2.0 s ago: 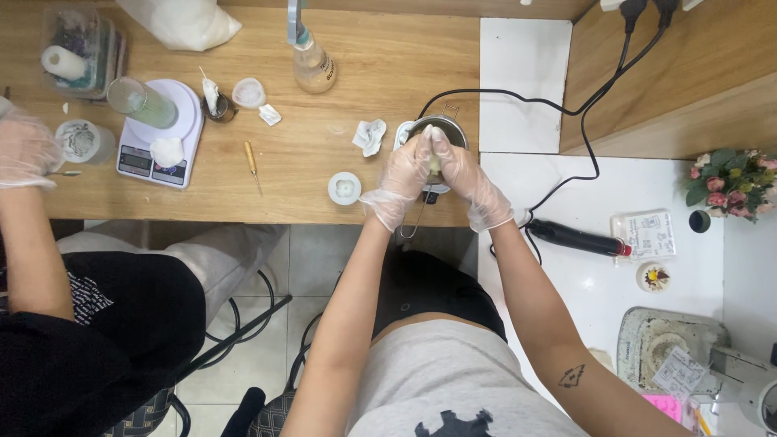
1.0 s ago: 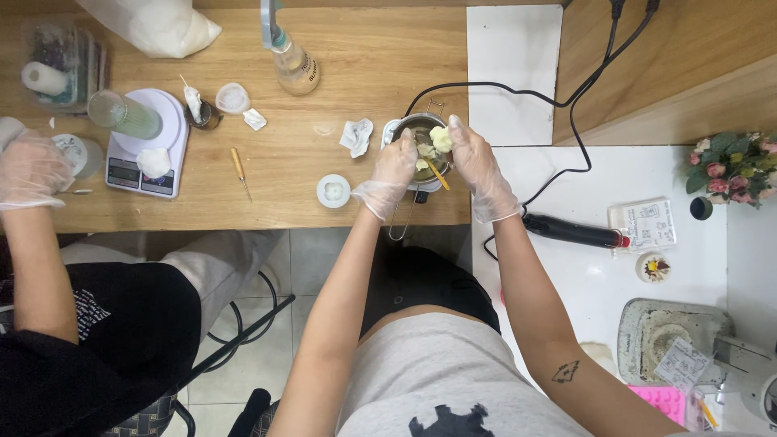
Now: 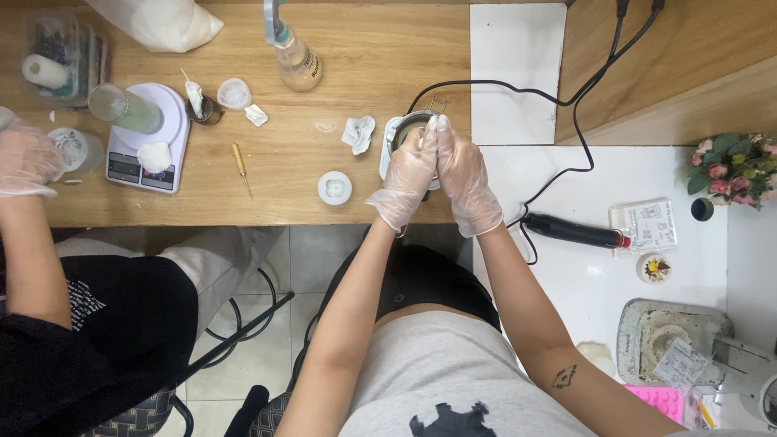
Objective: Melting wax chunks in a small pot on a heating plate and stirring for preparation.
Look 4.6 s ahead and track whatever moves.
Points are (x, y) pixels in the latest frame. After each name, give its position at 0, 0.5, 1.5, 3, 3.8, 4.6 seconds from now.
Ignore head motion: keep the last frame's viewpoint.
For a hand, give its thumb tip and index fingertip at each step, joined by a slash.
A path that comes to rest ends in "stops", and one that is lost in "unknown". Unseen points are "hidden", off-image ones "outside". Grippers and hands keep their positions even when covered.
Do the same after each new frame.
pale yellow wax chunk: (434, 134) (431, 134) (448, 137) (444, 144) stops
left hand: (434, 125)/(432, 141) (445, 133)/(449, 133) (434, 132)/(446, 151) (360, 206)/(343, 185) (349, 208)/(337, 185) (348, 220)/(337, 185)
right hand: (440, 121)/(433, 135) (444, 119)/(439, 139) (459, 120)/(450, 143) (434, 159)/(445, 136) stops

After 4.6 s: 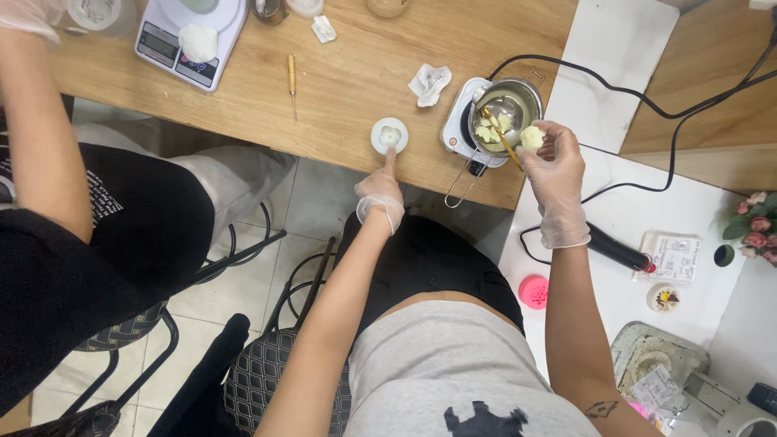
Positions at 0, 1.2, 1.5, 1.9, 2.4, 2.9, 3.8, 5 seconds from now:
pale yellow wax chunk: (532, 138) (510, 118) stops
yellow-handled spatula: hidden outside outside outside outside outside outside (661, 411)
left hand: (392, 187)/(389, 147) (407, 165)/(399, 152) (411, 125)/(464, 131) (471, 117)/(499, 127) (517, 124)/(511, 125) (483, 134)/(481, 127) (567, 197)/(632, 241) (660, 285)/(684, 330)
right hand: (521, 150)/(536, 128) (611, 120)/(563, 109) (623, 125)/(578, 110) (523, 147)/(532, 124) (534, 161)/(546, 142) (563, 270)/(572, 268) (602, 387)/(597, 365) (671, 436)/(675, 429)

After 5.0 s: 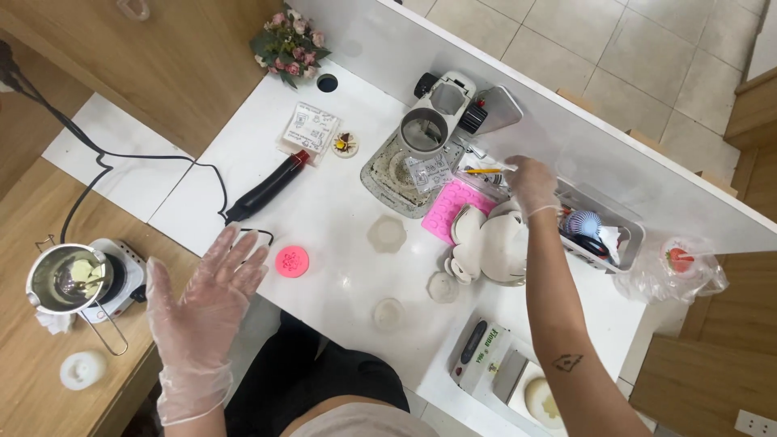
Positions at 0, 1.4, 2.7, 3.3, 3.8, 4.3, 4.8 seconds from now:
yellow-handled spatula: (483, 170) (510, 184) (38, 316) (59, 299) (121, 275) (136, 285) (112, 296)
left hand: (151, 261)/(235, 232) (138, 251)/(212, 225) (68, 346)/(38, 289) outside/(32, 287) (41, 332)/(80, 311) (140, 302)/(164, 297) (141, 302)/(164, 299)
right hand: (509, 171)/(507, 162) (525, 189)/(520, 193) (65, 331)/(30, 323) (78, 313)/(49, 306) (116, 278)/(118, 274) (130, 282)/(134, 281) (121, 305)/(107, 296)

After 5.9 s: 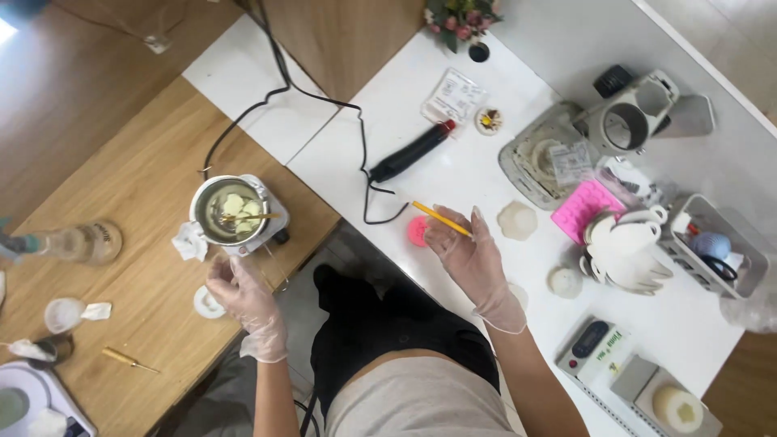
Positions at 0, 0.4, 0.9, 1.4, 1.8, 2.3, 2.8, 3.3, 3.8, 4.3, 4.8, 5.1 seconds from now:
yellow-handled spatula: (437, 217) (486, 208) (409, 222) (591, 237) (615, 182) (646, 176) stops
small bright yellow dye piece: (486, 120) (486, 120) (486, 120) (486, 120) (486, 120) (486, 120) (498, 106) (551, 85) (492, 122) (425, 165) (320, 186) (288, 181)
left hand: (239, 257)/(223, 258) (258, 265)/(219, 276) (263, 290)/(228, 299) (429, 220)/(422, 207) (471, 220)/(463, 209) (459, 260)/(451, 248) (446, 269)/(437, 257) (455, 268)/(446, 252) (420, 111)/(436, 85) (356, 137)/(379, 109) (288, 235)/(235, 224) (255, 251)/(234, 238)
right hand: (475, 211)/(435, 211) (522, 227)/(492, 208) (442, 221)/(414, 216) (603, 250)/(596, 240) (644, 183)/(629, 182) (522, 142)/(526, 128) (494, 115)/(499, 107) (542, 91)/(529, 91) (457, 139)/(454, 136) (433, 117)/(415, 108) (339, 109)/(240, 115) (302, 107)/(205, 138)

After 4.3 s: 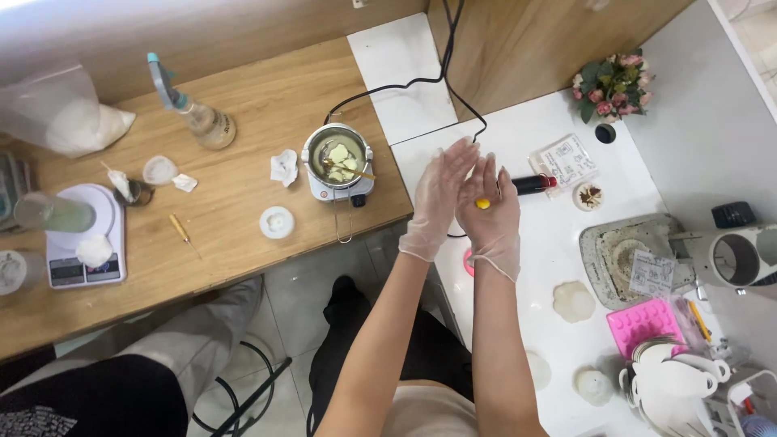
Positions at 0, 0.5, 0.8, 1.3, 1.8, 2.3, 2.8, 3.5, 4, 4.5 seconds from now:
small bright yellow dye piece: (482, 203) (403, 160) (378, 152) (392, 160) (395, 166) (397, 169) (372, 193) (373, 201) (312, 144) (324, 150)
left hand: (441, 151)/(468, 141) (357, 186)/(328, 156) (321, 195)/(310, 180) (325, 205)/(316, 191) (340, 207)/(339, 192) (347, 205)/(346, 194) (381, 204)/(357, 188) (380, 204)/(365, 196) (322, 152)/(310, 143) (331, 157)/(321, 150)
right hand: (507, 172)/(495, 158) (446, 113)/(378, 86) (418, 106)/(342, 94) (431, 115)/(362, 102) (434, 121)/(379, 100) (439, 128)/(396, 101) (418, 145)/(362, 120) (414, 153)/(360, 136) (493, 182)/(447, 161) (510, 194)/(465, 172)

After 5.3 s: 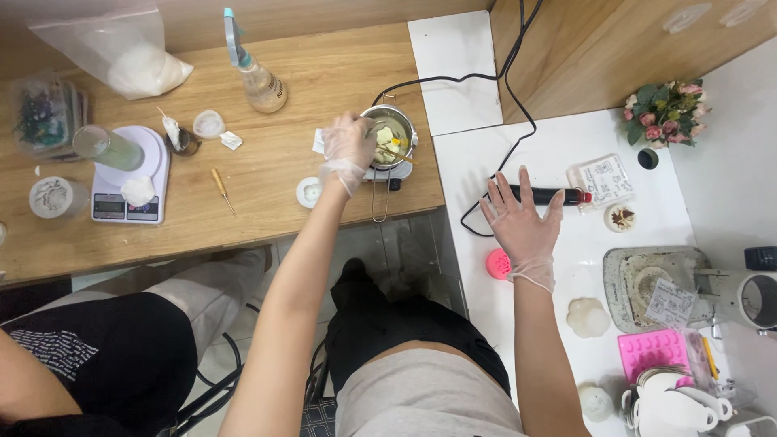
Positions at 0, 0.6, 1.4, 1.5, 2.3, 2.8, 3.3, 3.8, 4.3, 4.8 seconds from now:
gold stirring spoon: (397, 155) (397, 155) (381, 136) (385, 134) (400, 142) stops
left hand: (377, 139)/(376, 129) (362, 233)/(352, 224) (400, 205)/(406, 207) (400, 209)/(407, 210) (396, 213)/(401, 209) (391, 212)/(394, 210) stops
right hand: (566, 190)/(520, 168) (430, 173)/(437, 166) (393, 141)/(392, 143) (397, 139)/(392, 144) (407, 145)/(406, 157) (411, 140)/(410, 149) (410, 136)/(409, 148) stops

